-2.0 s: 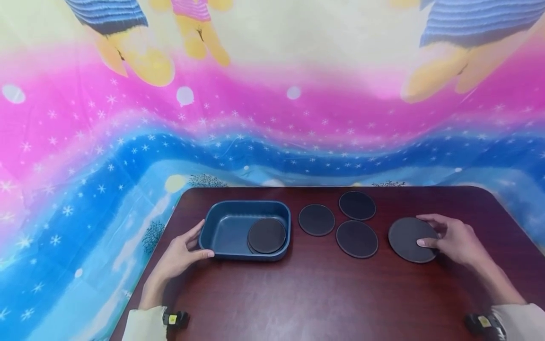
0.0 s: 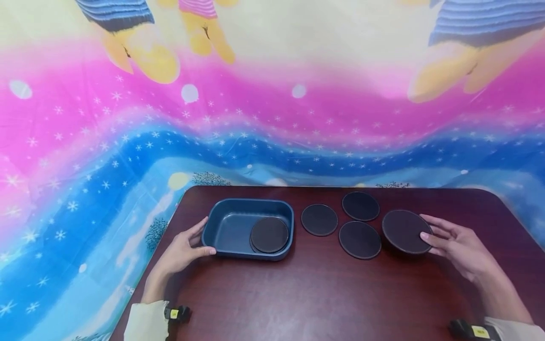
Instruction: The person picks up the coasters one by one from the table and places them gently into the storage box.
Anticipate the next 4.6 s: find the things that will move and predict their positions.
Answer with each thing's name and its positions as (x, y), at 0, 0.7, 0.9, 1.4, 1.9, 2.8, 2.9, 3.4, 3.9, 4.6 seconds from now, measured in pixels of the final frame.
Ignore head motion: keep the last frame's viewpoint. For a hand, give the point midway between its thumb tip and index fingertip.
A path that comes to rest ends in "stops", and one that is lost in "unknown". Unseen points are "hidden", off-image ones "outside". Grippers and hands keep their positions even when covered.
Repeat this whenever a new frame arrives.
round dark coaster: (407, 232) (399, 231) (392, 230) (381, 230) (363, 228) (343, 228) (340, 228) (325, 225) (315, 224) (306, 222)
right hand: (424, 225) (414, 222) (408, 221) (395, 220) (379, 220) (357, 218) (355, 218) (339, 216) (329, 214) (319, 212)

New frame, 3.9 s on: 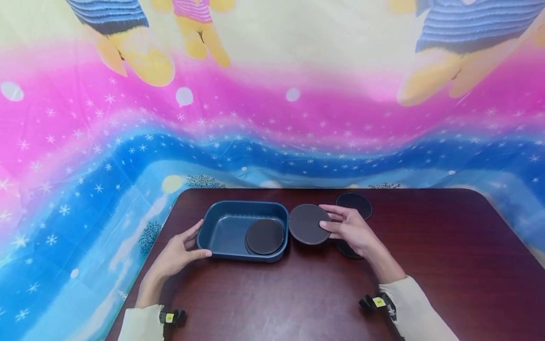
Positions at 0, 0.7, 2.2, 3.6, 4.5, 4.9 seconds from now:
round dark coaster: (310, 224) (300, 222) (277, 224) (266, 225) stops
right hand: (323, 215) (314, 213) (289, 215) (277, 214) (273, 217) (273, 217)

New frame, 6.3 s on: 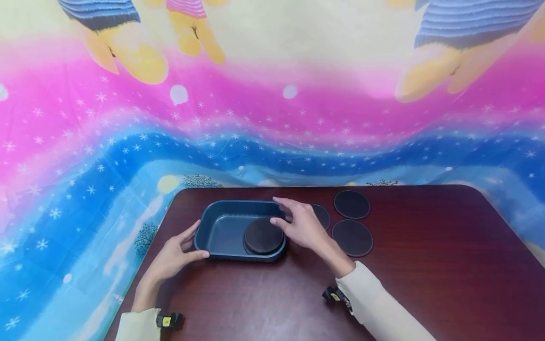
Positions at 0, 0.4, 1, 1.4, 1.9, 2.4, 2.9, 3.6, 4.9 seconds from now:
round dark coaster: (352, 205) (352, 205) (352, 205) (352, 205) (352, 203) (354, 200) (364, 202) (364, 207) (364, 209)
right hand: (274, 209) (299, 209) (342, 202) (357, 197) (355, 199) (360, 194) (374, 192) (380, 200) (380, 203)

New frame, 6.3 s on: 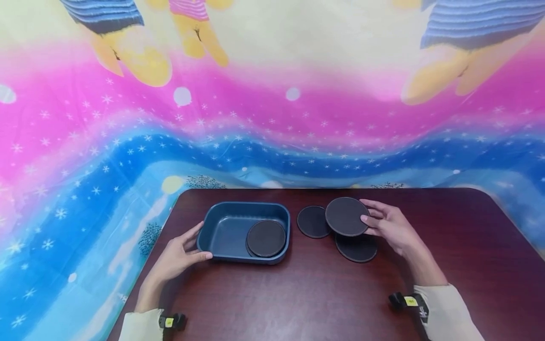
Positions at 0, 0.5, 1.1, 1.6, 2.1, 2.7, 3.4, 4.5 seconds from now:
round dark coaster: (347, 217) (339, 217) (331, 219) (325, 218) (317, 220) (306, 224) (291, 226) (272, 230)
right hand: (364, 208) (355, 209) (347, 210) (341, 210) (333, 211) (320, 214) (306, 216) (285, 219)

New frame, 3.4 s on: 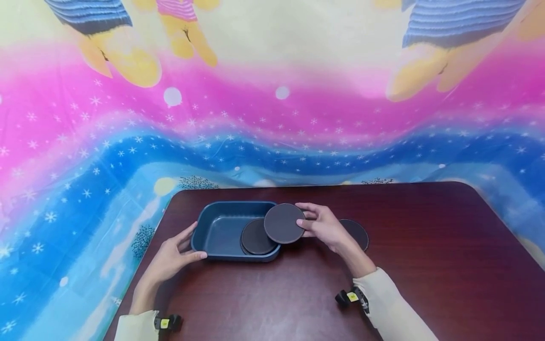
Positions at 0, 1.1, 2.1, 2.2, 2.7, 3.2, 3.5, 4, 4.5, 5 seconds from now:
round dark coaster: (284, 224) (266, 228) (259, 230) (259, 230) (259, 230) (259, 232) stops
right hand: (299, 213) (278, 217) (270, 217) (269, 217) (267, 217) (265, 216) (276, 210) (329, 215) (355, 223) (352, 232)

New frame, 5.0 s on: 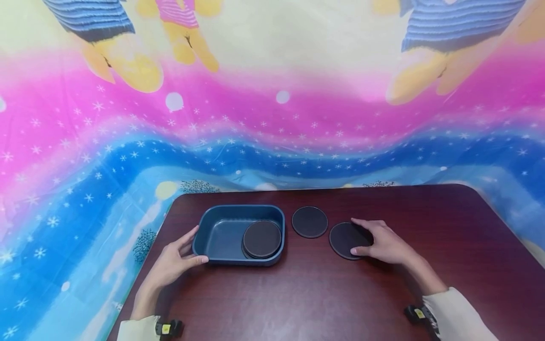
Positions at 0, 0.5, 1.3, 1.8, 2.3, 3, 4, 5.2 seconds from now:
round dark coaster: (350, 241) (350, 241) (353, 240) (354, 239) (357, 232) (362, 226) (365, 223) (327, 219)
right hand: (354, 235) (354, 235) (362, 229) (365, 226) (370, 222) (378, 217) (379, 213) (340, 210)

